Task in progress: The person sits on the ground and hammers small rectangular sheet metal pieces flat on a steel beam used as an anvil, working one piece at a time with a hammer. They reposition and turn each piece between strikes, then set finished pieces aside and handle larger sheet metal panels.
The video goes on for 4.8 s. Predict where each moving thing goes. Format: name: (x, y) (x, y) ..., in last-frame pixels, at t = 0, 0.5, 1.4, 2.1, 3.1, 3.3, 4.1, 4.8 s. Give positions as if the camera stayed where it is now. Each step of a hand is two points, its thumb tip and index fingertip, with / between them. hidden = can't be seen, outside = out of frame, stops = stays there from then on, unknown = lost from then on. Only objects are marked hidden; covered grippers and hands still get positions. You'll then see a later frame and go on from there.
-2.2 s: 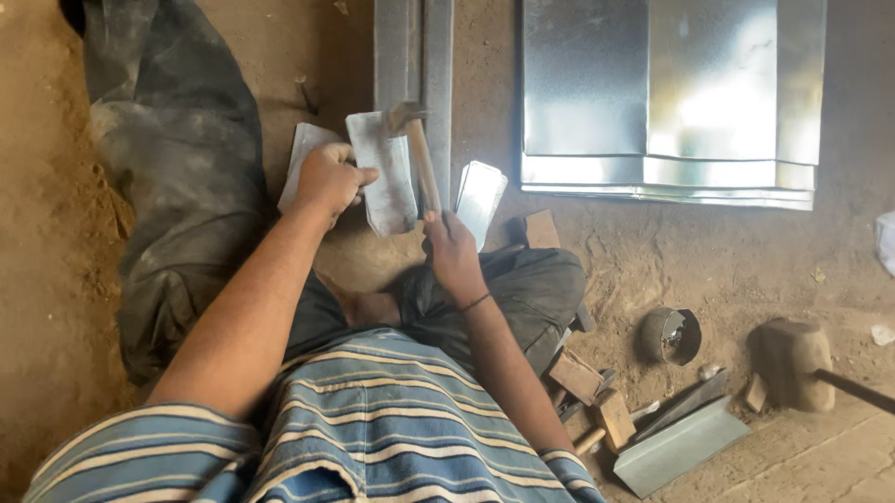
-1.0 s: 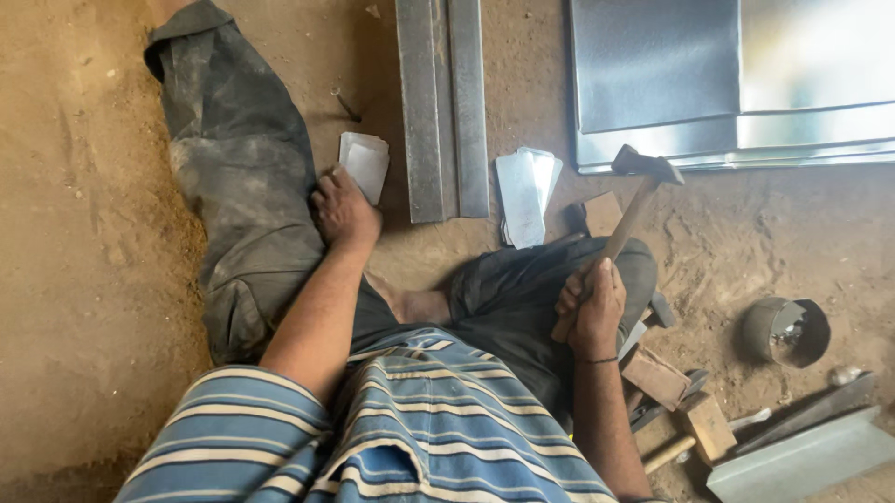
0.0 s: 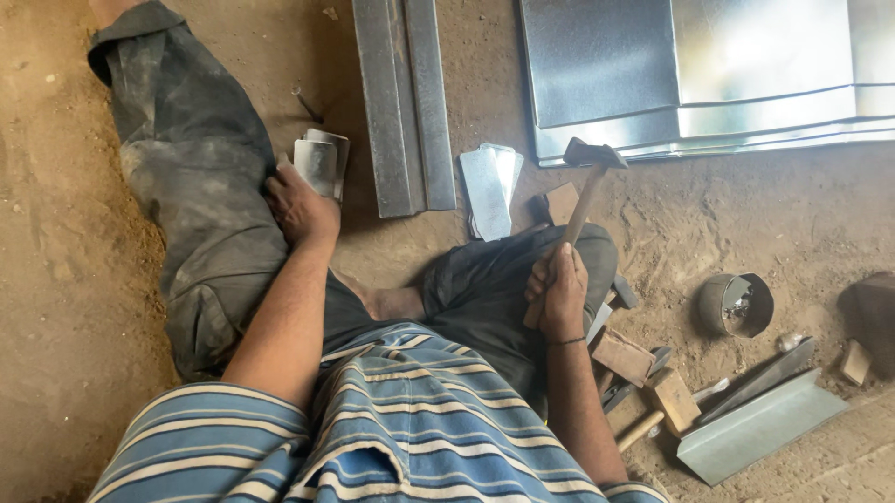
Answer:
small wooden-handled steel hammer: (578, 221) (577, 218) (518, 210) (427, 162) (429, 135) (446, 141) (431, 196) (442, 218)
small rectangular sheet metal pieces: (316, 169) (334, 180) (381, 158) (387, 167) (394, 166) (391, 171) (376, 156) (372, 135)
left hand: (322, 198)/(286, 166) (378, 154)/(376, 141) (380, 169)/(350, 141) (386, 181)/(358, 152) (389, 180)/(363, 156) (387, 183)/(362, 166) (378, 165)/(365, 157) (372, 140)/(353, 127)
right hand: (567, 245)/(549, 257) (568, 242)/(550, 255) (510, 249)/(502, 262) (443, 203)/(441, 219) (438, 181)/(437, 205) (447, 193)/(445, 214) (441, 241)/(442, 251) (452, 267)/(451, 289)

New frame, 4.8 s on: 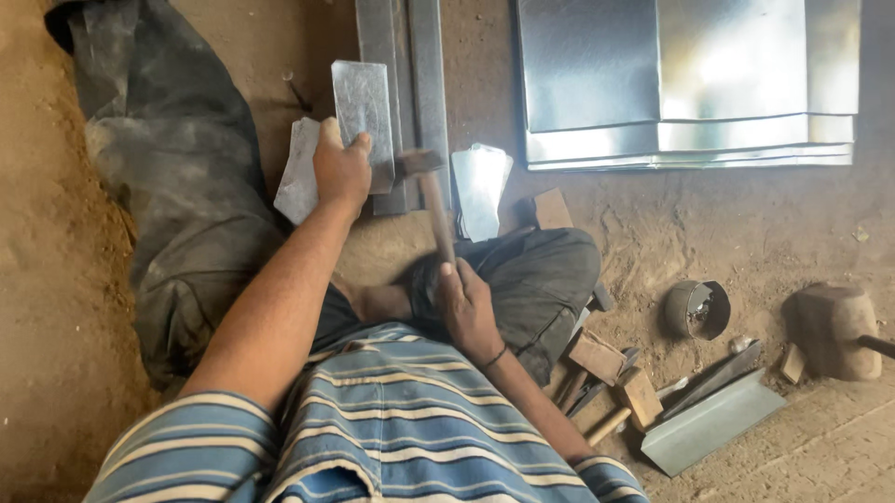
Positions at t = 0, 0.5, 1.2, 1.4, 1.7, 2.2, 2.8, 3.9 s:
small wooden-handled steel hammer: (436, 217) (429, 223) (423, 221) (421, 220) (458, 218) (428, 201) (416, 219) (412, 186)
small rectangular sheet metal pieces: (364, 127) (355, 122) (372, 128) (379, 130) (384, 167) (400, 154) (396, 151) (393, 149)
left hand: (365, 132)/(344, 117) (358, 132)/(341, 123) (377, 135)/(377, 127) (384, 134)/(383, 129) (386, 172)/(366, 164) (402, 197)/(375, 184) (405, 195)/(372, 173) (401, 190)/(380, 175)
right hand: (445, 267)/(442, 289) (442, 272)/(443, 292) (442, 269)/(451, 285) (442, 266)/(448, 282) (466, 267)/(459, 287) (437, 257)/(432, 273) (432, 264)/(434, 275) (427, 230)/(425, 231)

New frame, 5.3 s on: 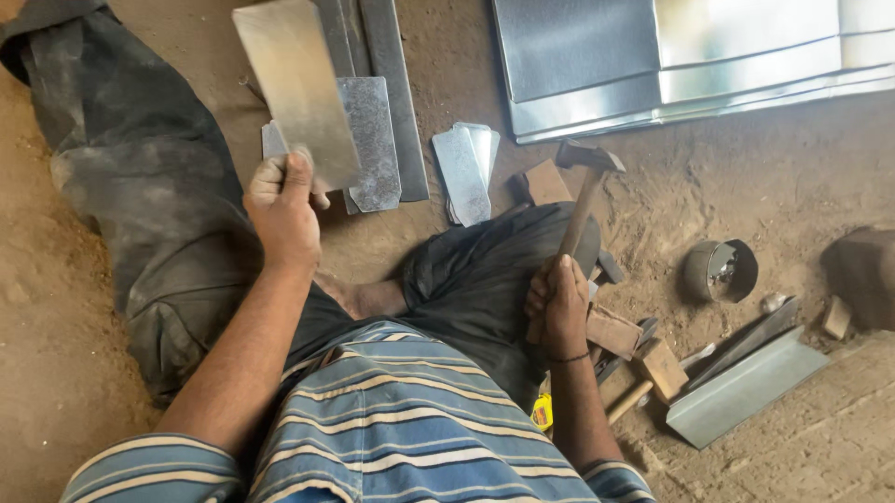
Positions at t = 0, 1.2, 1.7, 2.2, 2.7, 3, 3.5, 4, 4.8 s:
small wooden-handled steel hammer: (576, 228) (573, 224) (571, 224) (572, 226) (571, 217) (571, 216) (566, 216) (568, 210) (433, 149)
small rectangular sheet metal pieces: (299, 98) (460, 174) (467, 165) stops
small rectangular sheet metal pieces: (275, 144) (275, 144) (275, 144) (283, 167) (281, 149) (279, 132) (342, 143) (316, 117) (349, 147)
left hand: (302, 151)/(315, 165) (463, 193)/(452, 175) (508, 189)/(504, 143) (298, 204)/(254, 169) (287, 186)/(259, 161) (283, 164)/(264, 152) (339, 154)/(318, 141) (322, 157)/(312, 139) (338, 141)/(339, 144)
right hand: (565, 256)/(547, 271) (561, 259)/(542, 273) (560, 254)/(541, 268) (562, 251)/(544, 264) (563, 245)/(544, 261) (563, 245)/(544, 259) (559, 244)/(543, 260) (559, 245)/(545, 262) (434, 219)/(428, 236)

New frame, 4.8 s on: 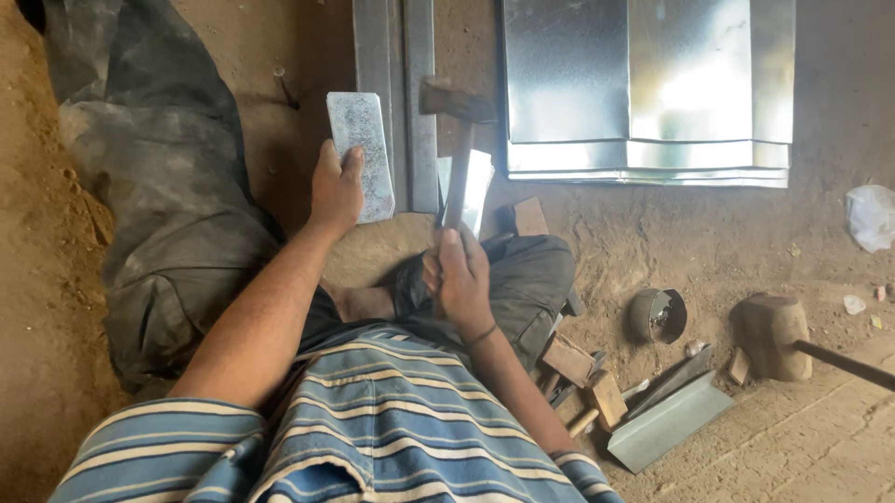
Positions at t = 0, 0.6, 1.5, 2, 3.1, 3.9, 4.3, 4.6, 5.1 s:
small wooden-handled steel hammer: (459, 170) (441, 158) (413, 205) (427, 233) (461, 221) (434, 160) (419, 202) (422, 219) (410, 228)
small rectangular sheet metal pieces: (362, 156) (363, 158) (353, 155) (346, 146) (375, 149) (360, 182) (360, 156) (360, 132) (375, 134)
left hand: (357, 148)/(354, 152) (356, 151)/(354, 152) (346, 148)/(339, 138) (339, 141)/(336, 132) (383, 167)/(387, 124) (364, 180)/(338, 165) (361, 147)/(360, 145) (364, 127)/(363, 124) (378, 131)/(375, 130)
right hand: (450, 233)/(439, 248) (444, 211)/(433, 230) (422, 253)/(423, 263) (435, 280)/(435, 286) (458, 271)/(448, 290) (438, 213)/(428, 226) (429, 246)/(430, 263) (431, 269)/(430, 289) (425, 279)/(431, 288)

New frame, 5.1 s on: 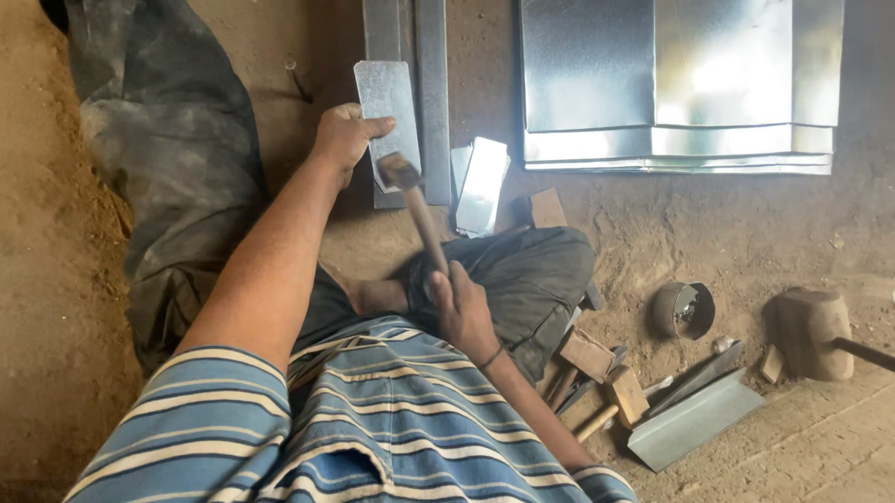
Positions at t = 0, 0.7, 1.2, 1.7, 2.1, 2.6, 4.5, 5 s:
small wooden-handled steel hammer: (421, 221) (428, 229) (613, 366) stops
small rectangular sheet metal pieces: (387, 126) (390, 124) (391, 189) (389, 250) (502, 169) (488, 180) stops
black-headed hammer with thick wooden handle: (592, 298) (592, 298) (592, 298) (592, 298) (592, 298) (592, 298) hidden (732, 226)
left hand: (390, 122)/(387, 122) (389, 120)/(382, 124) (390, 202)/(390, 197) (395, 227)/(386, 205) (418, 213)/(400, 178) (419, 243)/(415, 223) (284, 219)/(257, 187) (308, 212)/(279, 179)
right hand: (437, 272)/(443, 281) (442, 282)/(454, 292) (416, 268)/(449, 218) (395, 263)/(413, 263) (500, 187)/(502, 201) (472, 202)/(479, 201) (606, 287)/(618, 288) (820, 195)/(788, 198)

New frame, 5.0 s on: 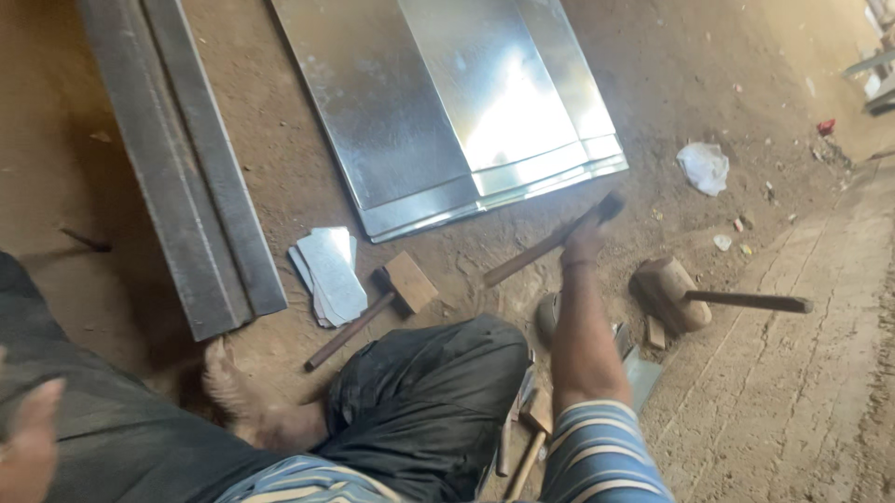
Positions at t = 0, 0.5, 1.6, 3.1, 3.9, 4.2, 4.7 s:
black-headed hammer with thick wooden handle: (554, 240) (446, 295) stops
round metal tin of rivets: (548, 319) (548, 319) (548, 319) (372, 276) stops
large creased shiny sheet metal panel: (454, 91) (454, 91) (454, 91) (454, 91) (447, 80) (325, 120) (315, 109)
left hand: (109, 378)/(51, 355) (267, 290)/(215, 299) unknown
right hand: (603, 196)/(587, 204) (531, 281)/(544, 288) (580, 351)/(571, 362) (396, 278)/(408, 262) (385, 125)/(383, 150) (324, 213)/(316, 217) (292, 379)/(304, 369)

